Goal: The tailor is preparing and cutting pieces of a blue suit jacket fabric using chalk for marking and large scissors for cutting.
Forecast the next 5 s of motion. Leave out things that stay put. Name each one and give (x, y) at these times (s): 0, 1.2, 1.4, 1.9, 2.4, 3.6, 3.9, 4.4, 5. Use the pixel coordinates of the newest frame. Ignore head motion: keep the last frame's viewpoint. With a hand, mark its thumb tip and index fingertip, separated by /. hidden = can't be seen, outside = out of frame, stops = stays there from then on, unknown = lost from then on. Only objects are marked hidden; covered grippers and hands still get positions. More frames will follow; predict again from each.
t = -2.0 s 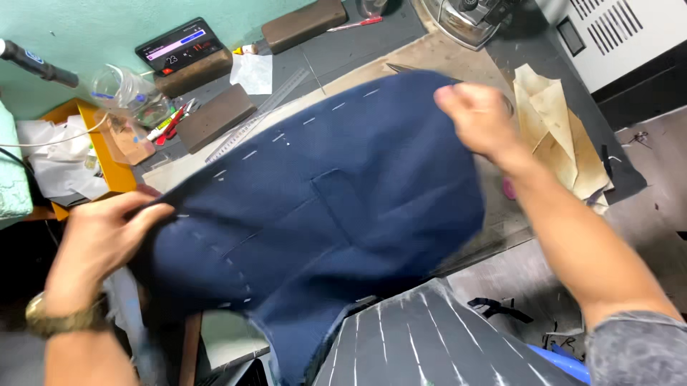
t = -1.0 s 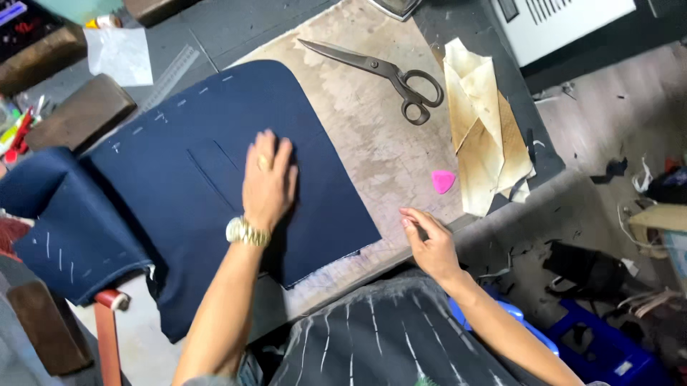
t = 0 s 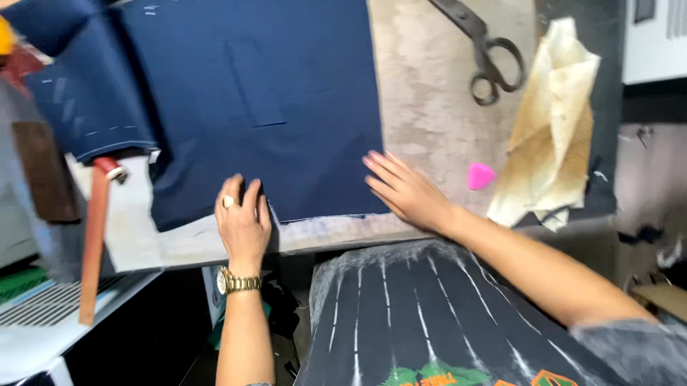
navy jacket front panel with pocket flap and white basting stitches: (231, 113) (256, 94) (241, 100) (228, 94) (239, 93) (258, 94) (259, 87) (260, 81) (251, 82)
left hand: (261, 195)/(258, 181) (201, 89)/(193, 72) (293, 160)/(293, 134) (262, 140)/(273, 129) (257, 125)/(265, 110) (209, 162)/(207, 148) (209, 202)/(207, 185) (204, 176)/(201, 160) (8, 113)/outside
right hand: (374, 189)/(363, 177) (316, 133)/(325, 134) (286, 207)/(284, 184) (352, 168)/(386, 142) (400, 150)/(415, 134) (324, 148)/(329, 134) (275, 172)/(271, 163) (349, 173)/(356, 160) (380, 225)/(382, 216)

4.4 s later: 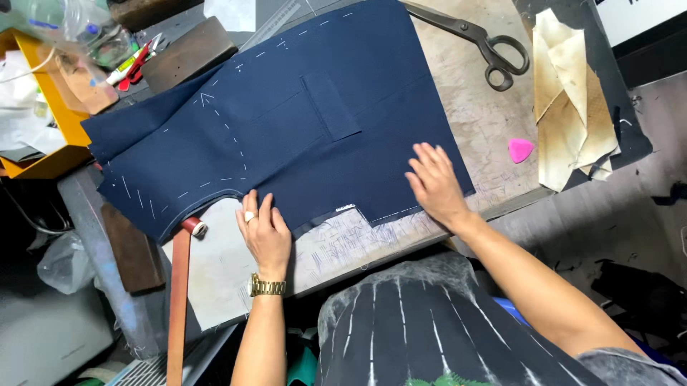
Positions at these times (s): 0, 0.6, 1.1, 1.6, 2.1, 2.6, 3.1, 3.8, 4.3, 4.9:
navy jacket front panel with grey satin lining and purple piping: hidden hidden hidden hidden outside outside outside (433, 284) (357, 144) (329, 133)
left hand: (275, 210)/(271, 195) (113, 188)/(89, 179) (149, 216)/(150, 213) (288, 223)/(290, 211) (392, 313)/(400, 295) (484, 371)/(485, 362) outside (187, 335)/(219, 284) (196, 157)/(173, 172) (193, 150)/(186, 149)
right hand: (405, 173)/(408, 161) (449, 210)/(448, 200) (425, 247)/(424, 237) (432, 305)/(433, 299) outside outside outside outside/(633, 257) (439, 16)/(444, 21) (419, 33)/(422, 22)

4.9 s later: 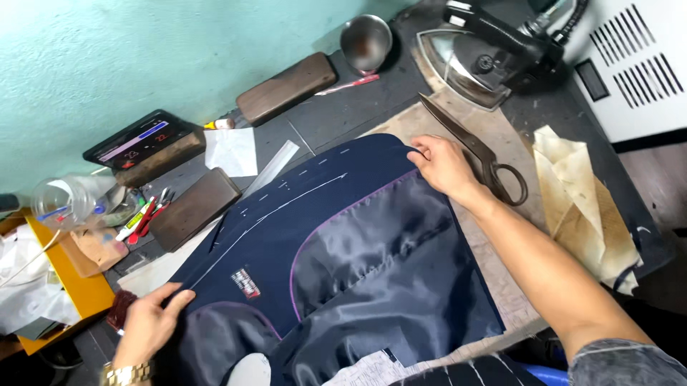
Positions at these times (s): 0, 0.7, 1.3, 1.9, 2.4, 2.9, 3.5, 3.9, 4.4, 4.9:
navy jacket front panel with grey satin lining and purple piping: (327, 263) (317, 258) (316, 269) (317, 255) (317, 252) (319, 260) (315, 261) (311, 257) (308, 258) (302, 264)
left hand: (191, 294)/(185, 290) (186, 280)/(177, 276) (317, 335)/(307, 337) (193, 268)/(173, 259) (184, 263)/(171, 266) (190, 263)/(179, 268) (189, 268)/(184, 265) (187, 266)/(181, 267) (188, 269)/(183, 266) (187, 267)/(176, 266)
right hand: (409, 156)/(410, 142) (398, 148)/(405, 131) (455, 268)/(453, 254) (447, 239)/(454, 225) (445, 237)/(454, 224) (443, 237)/(453, 223) (445, 232)/(458, 218) (446, 233)/(460, 218) stops

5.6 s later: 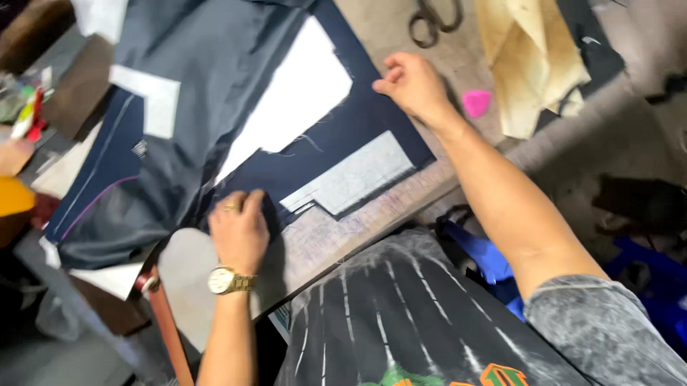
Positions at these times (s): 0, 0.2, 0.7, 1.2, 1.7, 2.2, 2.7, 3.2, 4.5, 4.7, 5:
navy jacket front panel with grey satin lining and purple piping: (242, 134) (236, 136) (240, 136) (252, 124) (248, 118) (232, 111) (257, 94) (257, 87) (247, 127) (230, 139) (228, 147)
left hand: (252, 211)/(261, 193) (255, 221)/(257, 202) (279, 209)/(279, 198) (302, 196)/(304, 183) (297, 156)/(298, 138) (317, 69)/(319, 45) outside outside (354, 183)/(361, 169) (361, 194)/(365, 179) (321, 219)/(321, 207)
right hand: (375, 86)/(384, 68) (372, 90)/(382, 70) (368, 79)/(376, 57) (379, 92)/(383, 73) (344, 30)/(344, 13) outside (366, 76)/(369, 63) (368, 76)/(373, 67) (392, 107)/(393, 84) (393, 131)/(391, 127) (358, 154)/(358, 145)

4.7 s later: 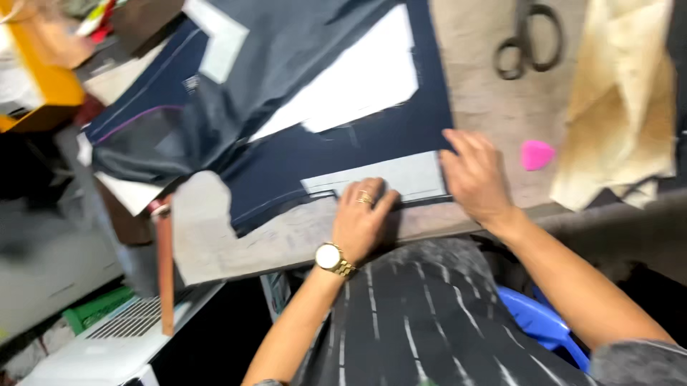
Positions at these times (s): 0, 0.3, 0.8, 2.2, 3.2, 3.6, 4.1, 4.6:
navy jacket front panel with grey satin lining and purple piping: (279, 107) (274, 114) (256, 131) (258, 128) (263, 126) (259, 129) (256, 134) (254, 132)
left hand: (385, 205)/(395, 193) (338, 216)/(342, 205) (231, 217)/(232, 209) (228, 189)/(236, 182) (253, 202)/(258, 200) (234, 193)/(244, 190) (222, 199)/(234, 197) (235, 201)/(247, 199)
right hand: (442, 157)/(441, 152) (397, 166)/(401, 159) (295, 203)/(291, 196) (288, 189)/(307, 190) (298, 206)/(292, 204) (306, 212)/(299, 206) (277, 203)/(293, 201) (279, 200)/(289, 201)

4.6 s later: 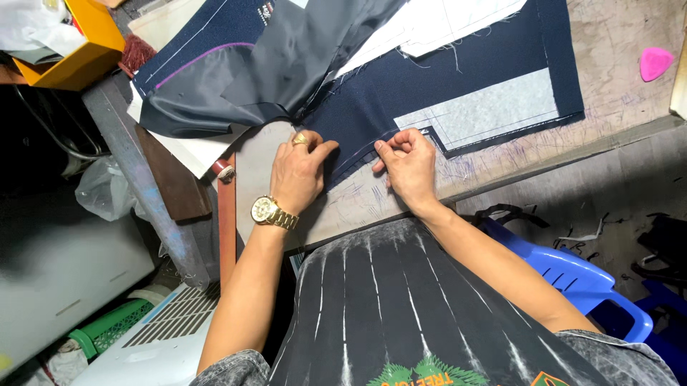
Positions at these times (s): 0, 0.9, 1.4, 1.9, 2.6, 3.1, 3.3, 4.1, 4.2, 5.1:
navy jacket front panel with grey satin lining and purple piping: (349, 64) (367, 48) (381, 49) (390, 24) outside (350, 9) outside (349, 47) (356, 43) (384, 33)
left hand: (319, 154)/(334, 149) (362, 119)/(382, 108) (368, 88)/(387, 80) outside outside outside outside (393, 127)/(409, 111) (388, 120)/(404, 100) (388, 83)/(404, 70)
right hand: (378, 143)/(388, 144) (474, 146)/(468, 137) (513, 129)/(519, 125) (522, 131)/(519, 127) outside outside outside (458, 113)/(456, 107) (469, 105)/(463, 101) (520, 154)/(518, 150)

